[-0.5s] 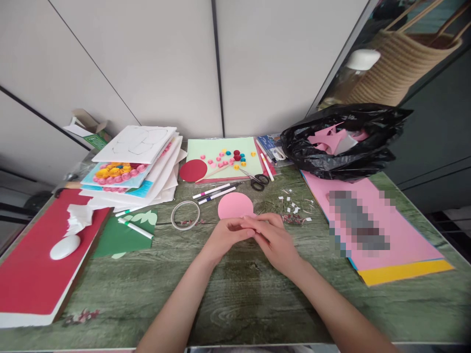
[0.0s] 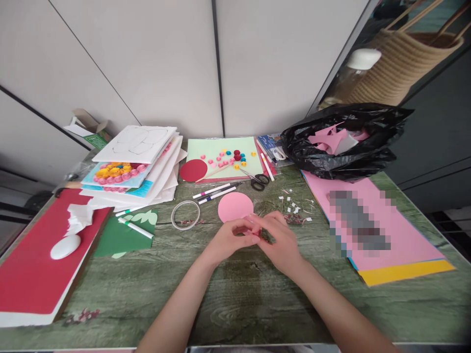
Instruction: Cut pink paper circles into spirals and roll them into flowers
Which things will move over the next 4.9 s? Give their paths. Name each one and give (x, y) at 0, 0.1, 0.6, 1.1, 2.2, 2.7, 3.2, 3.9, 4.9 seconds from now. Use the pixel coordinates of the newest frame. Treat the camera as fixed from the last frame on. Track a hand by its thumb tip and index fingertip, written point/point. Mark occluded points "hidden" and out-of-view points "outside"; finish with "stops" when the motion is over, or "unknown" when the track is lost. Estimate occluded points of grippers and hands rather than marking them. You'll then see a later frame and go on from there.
left hand: (262, 239)/(258, 236) (262, 240)/(259, 237) (256, 232)/(261, 229) (260, 234)/(261, 232) (257, 232)/(254, 217) (261, 235)/(259, 220) (257, 233)/(253, 217) (263, 241)/(261, 222) (249, 221)/(254, 218)

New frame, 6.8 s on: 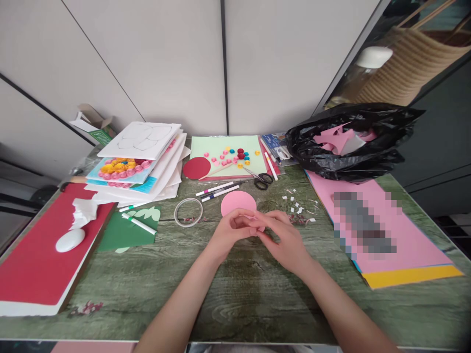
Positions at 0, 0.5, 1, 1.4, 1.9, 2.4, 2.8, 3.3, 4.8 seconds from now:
pink paper spiral: (257, 227) (258, 227) (251, 243) (252, 244) (254, 246) (253, 244) (253, 243) (254, 244) (248, 239)
left hand: (260, 232)/(257, 218) (259, 231)/(257, 216) (257, 230)/(256, 216) (257, 229)/(256, 216) (262, 235)/(259, 221) (259, 230)/(255, 218) (255, 224)/(258, 216) (266, 237)/(260, 229) (258, 229)/(255, 218)

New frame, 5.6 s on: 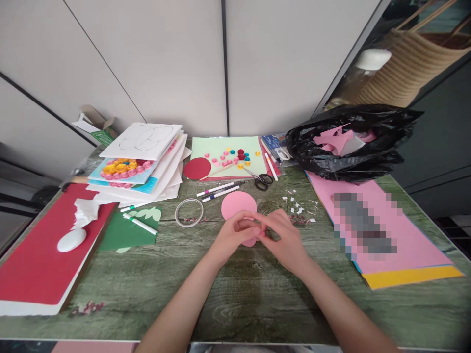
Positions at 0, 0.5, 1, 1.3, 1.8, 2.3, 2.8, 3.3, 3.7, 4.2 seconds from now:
pink paper spiral: (252, 237) (251, 235) (254, 232) (256, 229) (253, 231) (249, 230) (255, 226) (257, 226) (260, 229) (254, 226)
left hand: (261, 230)/(260, 220) (261, 230)/(258, 217) (262, 230)/(257, 214) (265, 236)/(260, 218) (260, 227)/(255, 209) (257, 223)/(256, 210) (261, 229)/(257, 215) (262, 230)/(257, 212) (265, 236)/(261, 218) (262, 233)/(258, 216)

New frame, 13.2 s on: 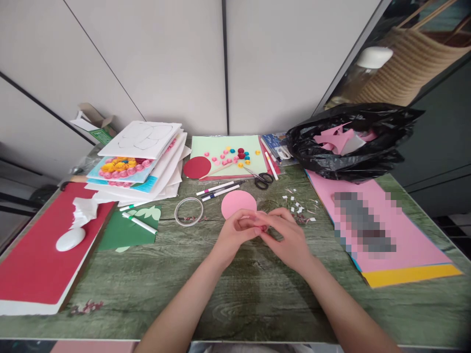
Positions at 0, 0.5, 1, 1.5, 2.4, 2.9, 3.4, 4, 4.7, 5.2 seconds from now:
right hand: (262, 228)/(253, 214) (263, 228)/(255, 214) (261, 229)/(254, 214) (261, 229)/(254, 213) (259, 231)/(246, 221) (259, 231)/(248, 216) stops

